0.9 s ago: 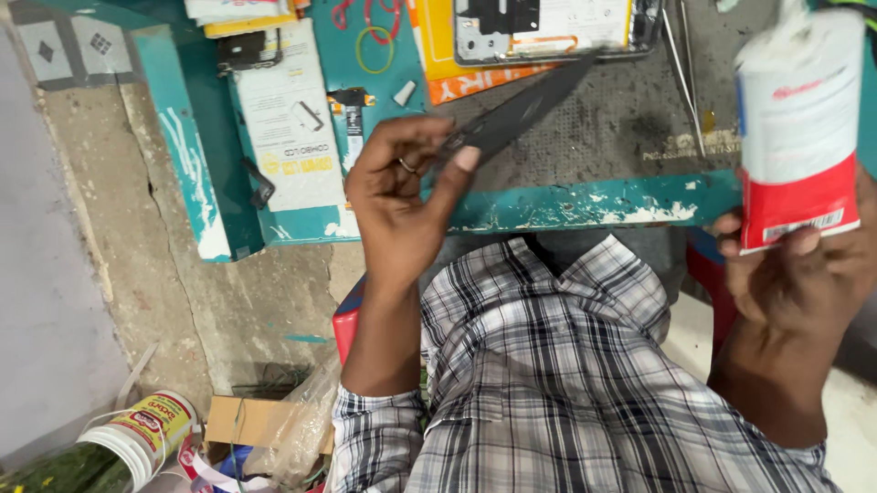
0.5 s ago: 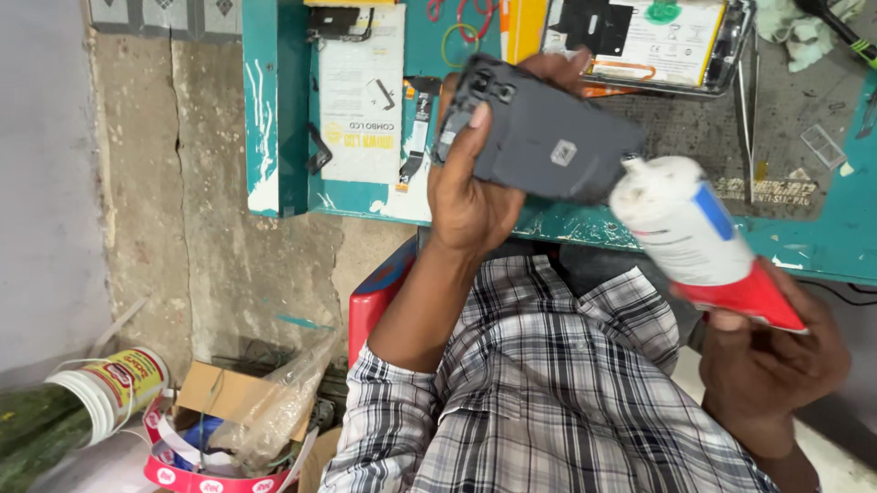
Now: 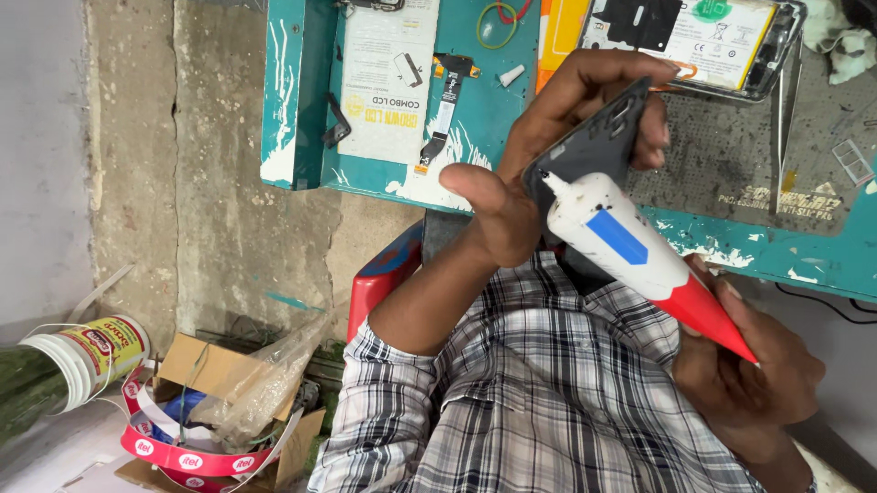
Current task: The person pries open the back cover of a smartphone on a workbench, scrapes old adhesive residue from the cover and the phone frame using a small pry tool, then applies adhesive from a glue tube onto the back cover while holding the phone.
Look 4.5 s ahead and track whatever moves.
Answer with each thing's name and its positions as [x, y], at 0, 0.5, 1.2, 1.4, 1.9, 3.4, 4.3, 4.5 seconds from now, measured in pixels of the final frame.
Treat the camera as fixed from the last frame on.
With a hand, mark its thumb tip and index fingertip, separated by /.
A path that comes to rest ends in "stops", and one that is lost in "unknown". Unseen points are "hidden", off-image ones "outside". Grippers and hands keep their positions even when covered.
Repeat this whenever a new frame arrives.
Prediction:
dark gray phone back cover: [592, 142] [591, 141] [584, 142] [576, 152] [571, 162] [571, 162] [423, 93] [427, 93]
white and red glue tube: [641, 260] [641, 267] [632, 281] [669, 270] [702, 251] [732, 234] [624, 306] [631, 300]
left hand: [425, 188]/[648, 83] [445, 200]/[640, 83] [464, 207]/[629, 81] [449, 198]/[624, 79] [444, 210]/[622, 87] [404, 203]/[607, 98] [291, 85]/[158, 64] [300, 81]/[158, 61]
right hand: [691, 301]/[731, 285] [707, 313]/[737, 297] [696, 331]/[721, 310] [721, 310]/[761, 302] [746, 287]/[753, 260] [775, 301]/[809, 289] [652, 373]/[679, 329] [665, 362]/[696, 327]

